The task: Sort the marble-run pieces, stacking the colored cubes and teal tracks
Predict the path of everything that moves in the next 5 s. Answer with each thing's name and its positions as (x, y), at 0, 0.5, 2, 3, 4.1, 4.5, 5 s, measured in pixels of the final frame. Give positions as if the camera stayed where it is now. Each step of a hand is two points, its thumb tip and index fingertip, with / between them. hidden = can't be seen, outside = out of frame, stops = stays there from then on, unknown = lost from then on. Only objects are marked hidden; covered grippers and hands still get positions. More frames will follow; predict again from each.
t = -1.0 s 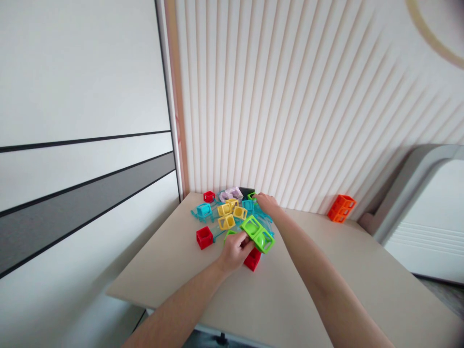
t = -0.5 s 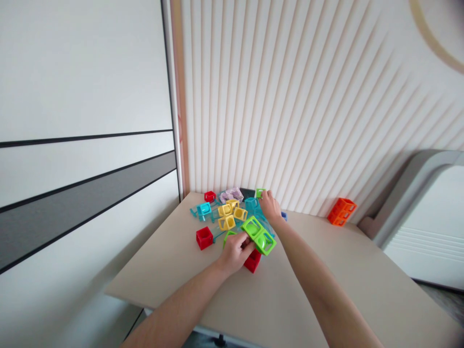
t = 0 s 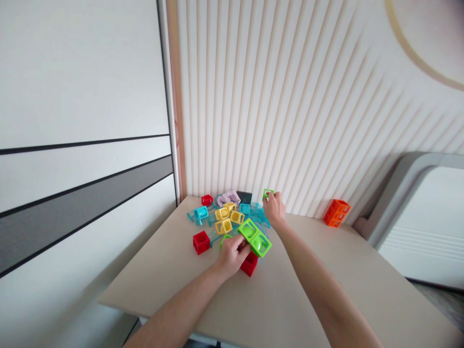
green double-cube block: (254, 237) (234, 214) (245, 219) (255, 226) (264, 223) (266, 227) (267, 229)
green cube: (268, 194) (270, 220) (255, 243) (256, 247) (257, 239) (258, 245) (258, 247)
left hand: (249, 244)/(245, 252) (240, 226)/(239, 228) (252, 241)/(251, 228) (255, 247)/(256, 237) (248, 233)/(248, 228) (257, 242)/(252, 228) (253, 237)/(253, 230)
right hand: (266, 197)/(266, 194) (268, 226)/(265, 221) (258, 252)/(249, 242) (269, 234)/(268, 219) (273, 233)/(271, 218) (267, 239)/(279, 217) (268, 239)/(280, 218)

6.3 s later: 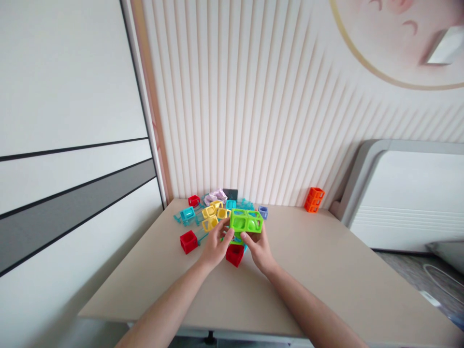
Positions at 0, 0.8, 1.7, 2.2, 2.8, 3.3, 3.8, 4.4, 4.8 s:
green double-cube block: (246, 221) (248, 220) (246, 222) (246, 221) (247, 220) (251, 217) (250, 218) (244, 217) (233, 206)
green cube: (239, 237) (240, 236) (238, 237) (238, 237) (239, 235) (242, 230) (241, 230) (236, 227) (227, 220)
green cube: (215, 241) (215, 241) (212, 232) (209, 227) (214, 226) (221, 244) (230, 251) (232, 251) (225, 243)
left hand: (233, 229)/(234, 220) (226, 243)/(227, 235) (218, 242)/(230, 226) (211, 222)/(212, 213) (214, 223)/(215, 210) (221, 230)/(223, 211) (228, 242)/(233, 220) (228, 240)/(228, 216) (224, 232)/(219, 212)
right hand: (244, 233)/(252, 211) (246, 231)/(257, 212) (243, 232)/(254, 213) (244, 232)/(254, 213) (245, 231)/(261, 211) (247, 228)/(265, 210) (247, 229)/(265, 211) (245, 228)/(258, 208) (230, 254)/(227, 234)

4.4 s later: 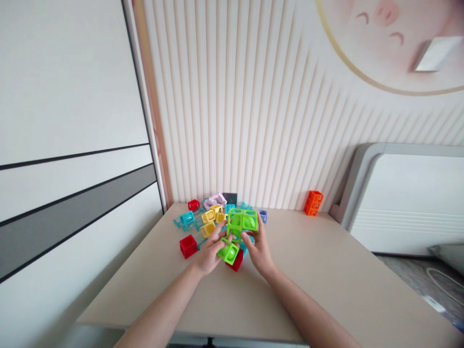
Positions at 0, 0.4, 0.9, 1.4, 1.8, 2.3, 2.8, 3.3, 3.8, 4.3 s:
green double-cube block: (243, 220) (232, 210) (223, 207) (224, 208) (228, 210) (231, 212) (234, 213) (234, 213) (243, 222) (244, 223)
green cube: (235, 231) (227, 224) (220, 220) (220, 222) (223, 224) (226, 226) (227, 227) (228, 226) (235, 237) (236, 238)
green cube: (228, 252) (224, 245) (237, 232) (243, 225) (242, 225) (241, 226) (241, 227) (242, 227) (248, 238) (250, 239)
left hand: (227, 244)/(228, 220) (223, 236)/(219, 215) (215, 227)/(212, 213) (214, 228)/(213, 215) (217, 230)/(216, 214) (219, 232)/(219, 218) (221, 234)/(220, 218) (222, 233)/(221, 216) (229, 241)/(229, 223) (230, 244)/(231, 223)
right hand: (244, 232)/(257, 212) (229, 258)/(226, 238) (242, 240)/(241, 227) (247, 230)/(249, 222) (245, 231)/(247, 226) (242, 234)/(245, 233) (241, 234)/(246, 235) (240, 235)/(245, 235) (247, 230)/(249, 214) (245, 232)/(250, 214)

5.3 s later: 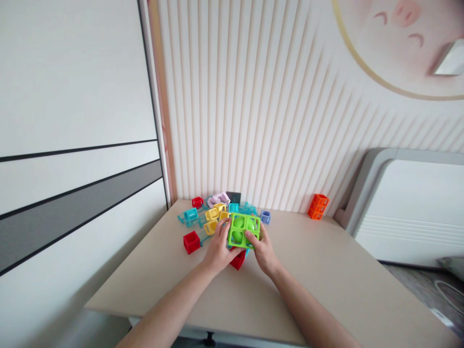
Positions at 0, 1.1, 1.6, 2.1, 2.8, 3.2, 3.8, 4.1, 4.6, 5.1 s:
green double-cube block: (245, 222) (243, 227) (242, 226) (237, 222) (237, 226) (238, 226) (242, 231) stops
green cube: (236, 238) (234, 244) (233, 241) (230, 238) (230, 244) (231, 244) (234, 249) stops
green cube: (251, 240) (249, 246) (248, 243) (244, 237) (245, 242) (245, 243) (249, 249) stops
left hand: (241, 244)/(233, 219) (242, 252)/(232, 223) (243, 250)/(231, 222) (240, 245)/(227, 218) (241, 250)/(229, 223) (242, 252)/(231, 223) (244, 259)/(236, 228) stops
right hand: (247, 231)/(250, 216) (243, 235)/(245, 223) (247, 232)/(245, 221) (251, 229)/(245, 220) (249, 229)/(242, 219) (248, 230)/(241, 223) (245, 238)/(244, 222) (244, 239)/(244, 226) (242, 241)/(243, 224) (242, 242)/(242, 228)

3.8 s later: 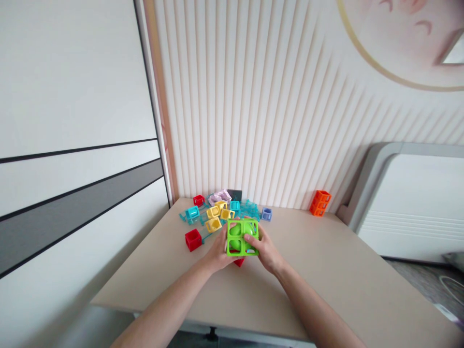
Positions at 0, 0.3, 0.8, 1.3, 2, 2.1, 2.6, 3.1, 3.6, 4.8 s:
green double-cube block: (243, 228) (243, 230) (243, 228) (243, 229) (238, 222) (240, 220) (242, 216) (241, 217) (242, 217) (290, 206)
green cube: (235, 246) (235, 247) (235, 246) (235, 247) (232, 238) (233, 236) (233, 230) (234, 232) (234, 234) (284, 214)
green cube: (251, 246) (251, 248) (251, 246) (251, 248) (247, 237) (248, 235) (248, 233) (248, 232) (248, 234) (296, 215)
left hand: (245, 256)/(237, 226) (245, 257)/(237, 226) (245, 255)/(237, 225) (245, 255)/(238, 226) (244, 245)/(230, 217) (243, 243)/(231, 216) (239, 236)/(229, 215) (239, 236)/(229, 217) (236, 238)/(232, 222) (234, 236)/(238, 225)
right hand: (246, 236)/(245, 219) (245, 236)/(245, 224) (243, 238)/(244, 221) (243, 239)/(243, 226) (252, 225)/(246, 217) (253, 224)/(247, 216) (254, 223)/(250, 215) (248, 229)/(253, 213) (235, 243)/(247, 217) (279, 217)/(296, 202)

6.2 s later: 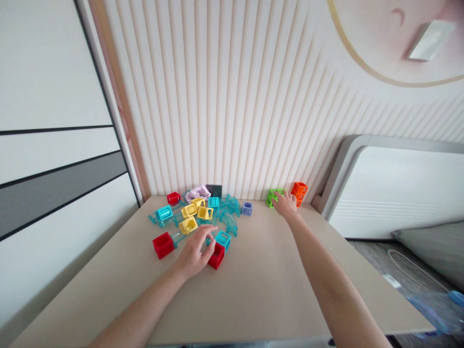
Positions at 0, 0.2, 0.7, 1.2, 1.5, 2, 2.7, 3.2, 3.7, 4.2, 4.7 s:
teal cube: (223, 240) (223, 240) (223, 240) (223, 240) (223, 240) (223, 243) (226, 241) (231, 240) (235, 232) (243, 223) (242, 227)
left hand: (211, 240)/(217, 229) (212, 241)/(217, 230) (212, 240)/(217, 230) (220, 249)/(221, 230) (223, 259)/(221, 239) (219, 257)/(222, 240) (220, 255)/(223, 236) (220, 258)/(227, 237) (220, 256)/(230, 239) (220, 254)/(228, 243) (212, 240)/(220, 228)
right hand: (273, 198)/(275, 192) (273, 199)/(274, 191) (274, 201)/(275, 190) (241, 222)/(234, 217) (232, 233)/(227, 230) (228, 248)/(220, 239) (232, 241)/(224, 238) (237, 236)/(225, 233) (241, 229)/(230, 225) (250, 224)/(242, 215) (250, 227)/(241, 221)

